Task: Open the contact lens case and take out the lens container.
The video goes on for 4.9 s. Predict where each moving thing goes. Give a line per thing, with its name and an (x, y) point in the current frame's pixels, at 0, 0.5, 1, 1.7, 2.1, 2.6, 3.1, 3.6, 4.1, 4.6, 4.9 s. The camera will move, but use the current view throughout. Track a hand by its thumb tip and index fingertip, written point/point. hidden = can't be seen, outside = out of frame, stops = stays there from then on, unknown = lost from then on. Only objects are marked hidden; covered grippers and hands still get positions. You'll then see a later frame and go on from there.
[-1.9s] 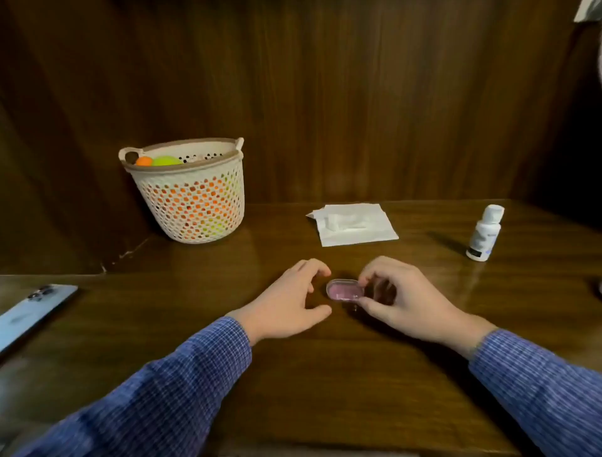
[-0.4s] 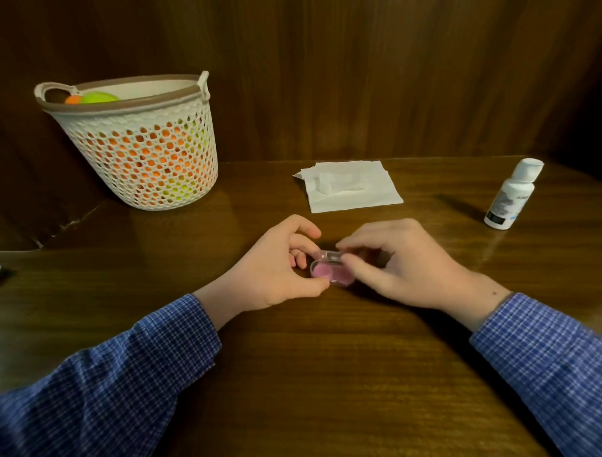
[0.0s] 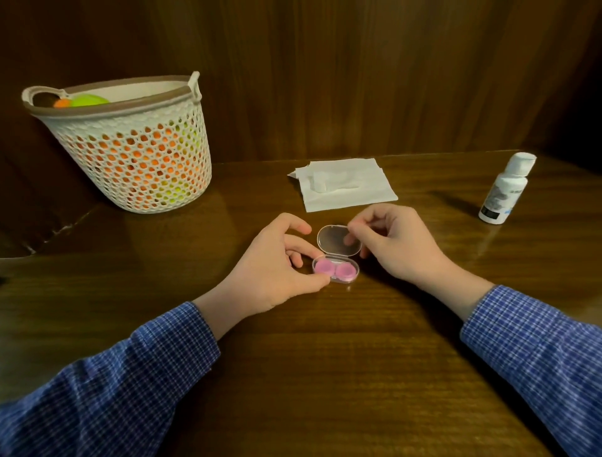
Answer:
clear oval hinged case: (336, 263) (330, 259) (330, 259) (330, 258) (325, 255) (325, 256) (330, 254) (329, 249) (330, 244) stops
clear two-well lens container: (336, 271) (330, 267) (331, 267) (328, 266) (346, 261) (346, 282) stops
pink screw cap: (346, 270) (339, 266) (340, 264) (338, 265) (356, 260) (357, 280) stops
pink screw cap: (325, 269) (321, 267) (320, 266) (317, 264) (335, 258) (335, 280) stops
left hand: (331, 279)/(315, 231) (331, 277)/(314, 225) (331, 276)/(317, 229) (330, 276)/(322, 236) (322, 270)/(322, 241) (318, 265)/(322, 249) (316, 253)/(326, 248) (316, 246)/(323, 241) (316, 238)/(324, 228) (343, 288)/(346, 284) (342, 288)/(345, 284)
right hand: (350, 222)/(346, 229) (338, 259)/(338, 254) (332, 264)/(333, 256) (335, 264)/(335, 259) (356, 259)/(347, 254) (354, 257)/(352, 261) (346, 248)/(336, 242) (344, 244)/(333, 237) (356, 243)/(352, 241) (347, 294)/(347, 276) (346, 295)/(345, 284)

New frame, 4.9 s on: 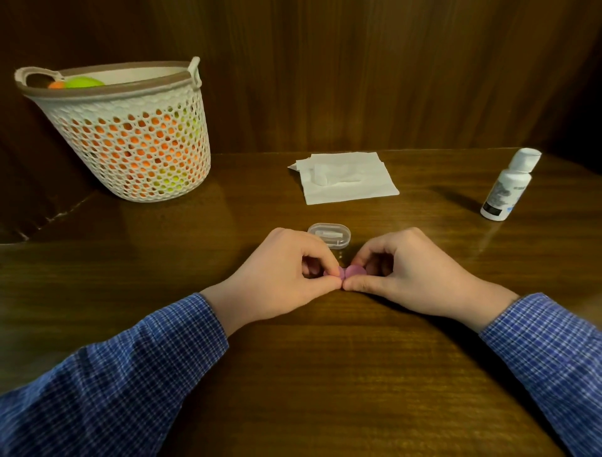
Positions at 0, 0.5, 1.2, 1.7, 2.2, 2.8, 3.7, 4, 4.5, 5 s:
left hand: (342, 280)/(346, 276) (341, 281)/(344, 280) (336, 285)/(339, 279) (335, 283)/(357, 262) stops
right hand: (347, 287)/(346, 277) (339, 286)/(344, 279) (339, 283)/(335, 250) (343, 284)/(330, 235) (341, 287)/(332, 234) (342, 287)/(335, 237) stops

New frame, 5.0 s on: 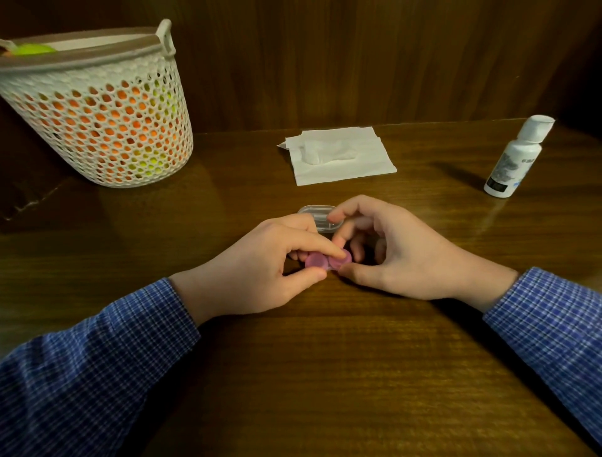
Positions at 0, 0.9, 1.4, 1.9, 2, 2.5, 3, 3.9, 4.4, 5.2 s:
pink screw cap: (340, 259) (346, 244) (383, 209) hidden hidden hidden hidden hidden (379, 211) hidden
pink screw cap: (317, 261) (317, 262) (316, 262) (316, 263) (316, 263) (318, 266) (336, 266) (340, 259) stops
left hand: (327, 272)/(351, 248) (329, 269)/(345, 213) (330, 267)/(337, 220) (329, 267)/(337, 221) (329, 269)/(337, 220) (305, 266)/(331, 220) (328, 267)/(330, 220) (328, 267)/(330, 217) (329, 268)/(326, 224) (328, 270)/(322, 226)
right hand: (336, 272)/(326, 221) (345, 252)/(332, 213) (374, 218)/(373, 196) (368, 214)/(376, 178) (352, 249)/(350, 201) (340, 267)/(334, 215) (337, 258)/(334, 214) (326, 272)/(326, 233) (322, 273)/(331, 263) (328, 275)/(325, 237)

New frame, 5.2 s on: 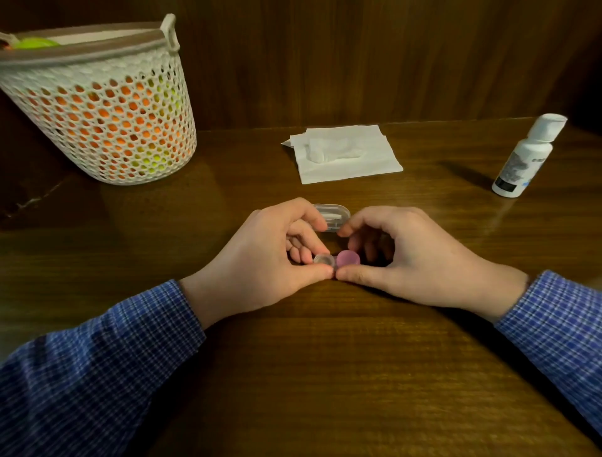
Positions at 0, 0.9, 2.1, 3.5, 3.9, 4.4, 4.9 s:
right hand: (337, 275)/(332, 236) (342, 271)/(337, 235) (346, 271)/(341, 262) (337, 268)/(337, 261) (345, 270)/(345, 266) (342, 270)/(337, 264) (340, 270)/(338, 264)

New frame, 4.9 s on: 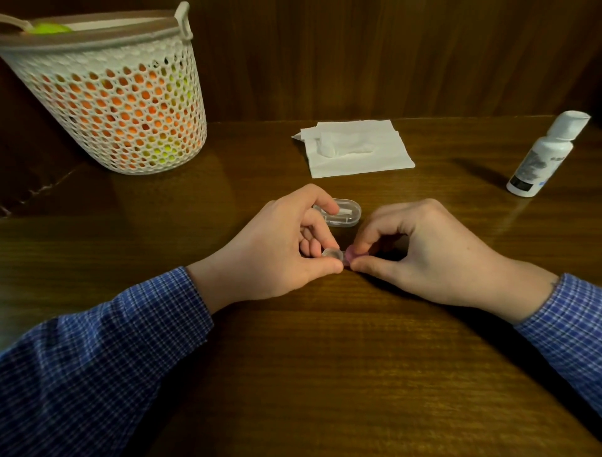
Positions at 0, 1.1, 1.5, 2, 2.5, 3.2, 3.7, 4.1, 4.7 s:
pink screw cap: (352, 253) (356, 253) (356, 254) (354, 252) (356, 253) (356, 254) (411, 201) (423, 212) (415, 215)
right hand: (350, 265)/(348, 259) (343, 268)/(352, 252) (354, 268)/(349, 260) (345, 265)/(354, 259) (342, 264)/(357, 250) (354, 266)/(346, 255) (411, 216)/(404, 195) (416, 225)/(417, 197) (409, 221)/(415, 195)

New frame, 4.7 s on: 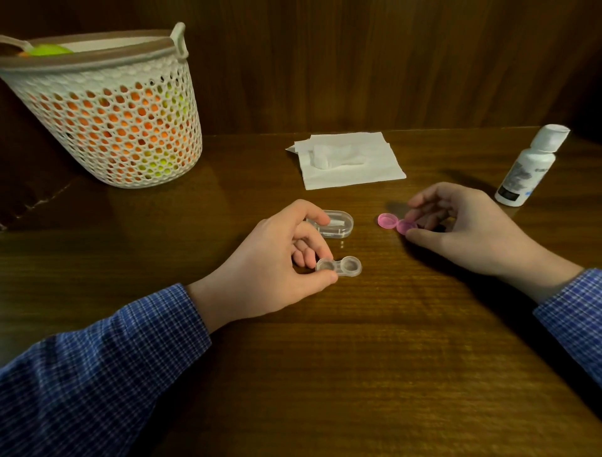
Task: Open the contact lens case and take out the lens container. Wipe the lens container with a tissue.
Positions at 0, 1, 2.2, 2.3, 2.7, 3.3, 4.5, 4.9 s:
clear two-well lens container: (339, 267) (337, 267) hidden hidden hidden outside (238, 245) (381, 231)
right hand: (400, 232)/(405, 206) (346, 281)/(337, 214) unknown

